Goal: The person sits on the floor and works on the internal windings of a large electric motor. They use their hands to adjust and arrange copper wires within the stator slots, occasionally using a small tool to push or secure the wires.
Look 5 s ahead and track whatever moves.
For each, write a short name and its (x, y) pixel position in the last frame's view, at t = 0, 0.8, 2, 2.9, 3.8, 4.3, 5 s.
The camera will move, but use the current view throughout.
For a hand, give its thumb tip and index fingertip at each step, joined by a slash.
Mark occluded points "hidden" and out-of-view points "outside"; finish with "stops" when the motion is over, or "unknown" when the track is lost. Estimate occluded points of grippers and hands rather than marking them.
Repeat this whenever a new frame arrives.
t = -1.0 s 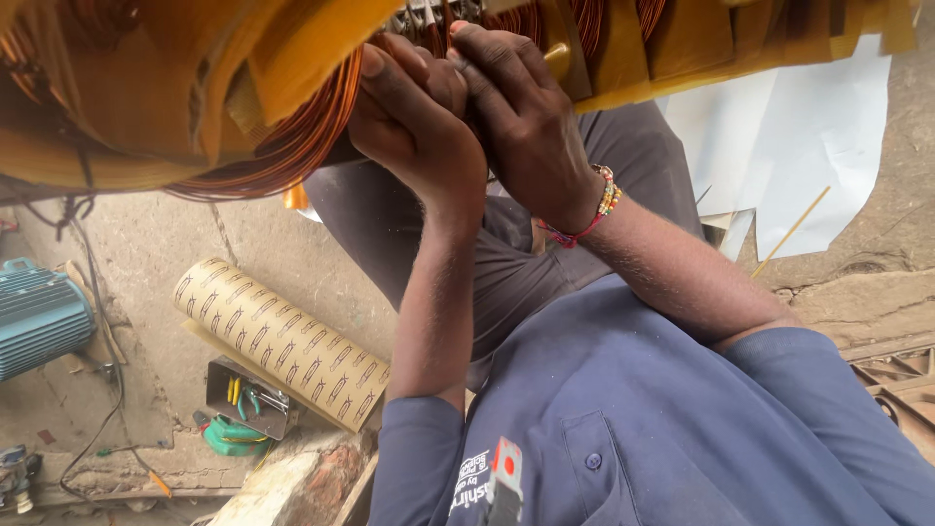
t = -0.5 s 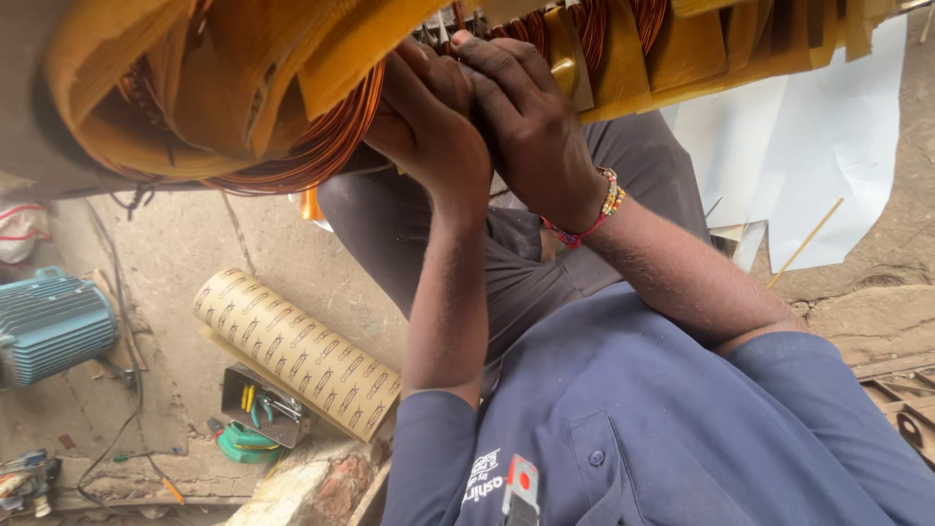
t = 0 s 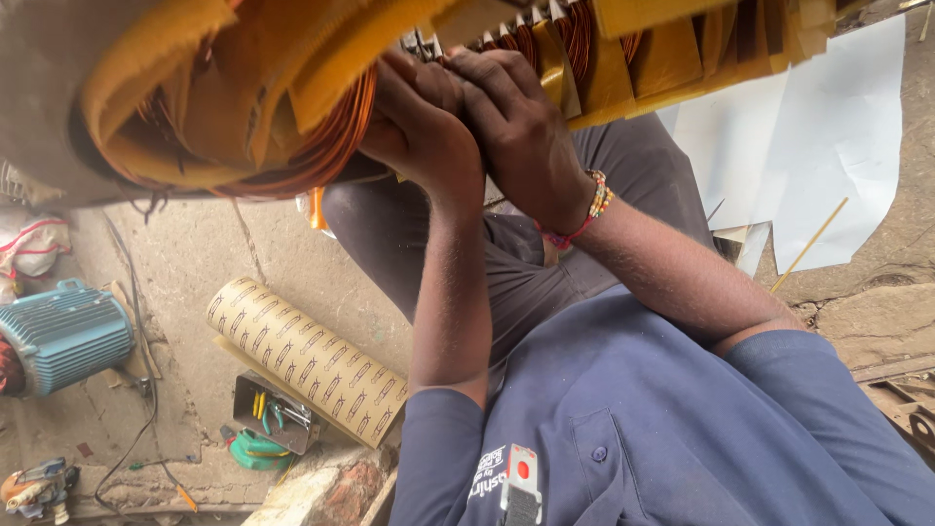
copper wire coil: (336, 139) (325, 139) (351, 142) (330, 175) stops
left hand: (380, 60)/(416, 98) (410, 173)/(327, 125) (370, 70)/(391, 89) (363, 93)/(396, 127) (369, 92)/(392, 125) stops
right hand: (461, 114)/(450, 72) (468, 109)/(452, 75) (413, 142)/(386, 98) (424, 145)/(415, 102) (435, 144)/(426, 108) (437, 141)/(427, 101) (440, 137)/(429, 97)

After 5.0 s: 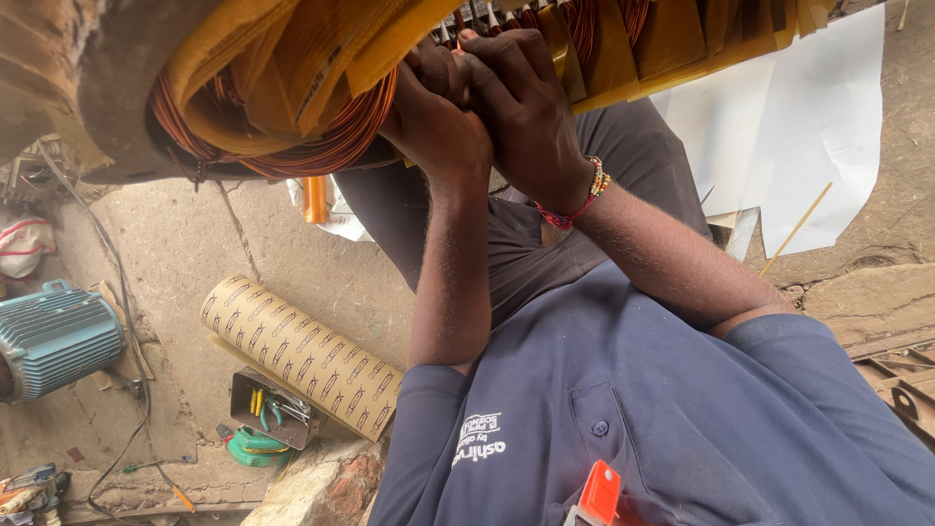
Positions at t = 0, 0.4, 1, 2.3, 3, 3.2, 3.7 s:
copper wire coil: (356, 129) (358, 135) (359, 129) (330, 194) (344, 169) (338, 173) (341, 182)
left hand: (393, 45)/(421, 81) (395, 48)/(419, 73) (395, 41)/(422, 71) (415, 96)/(398, 92) (431, 96)/(419, 79) (442, 100)/(425, 88) (459, 122)/(429, 109)
right hand: (465, 96)/(457, 53) (465, 93)/(459, 53) (468, 89)/(465, 52) (483, 118)/(482, 113) (476, 97)/(474, 83) (482, 93)/(473, 92) (484, 103)/(483, 97)

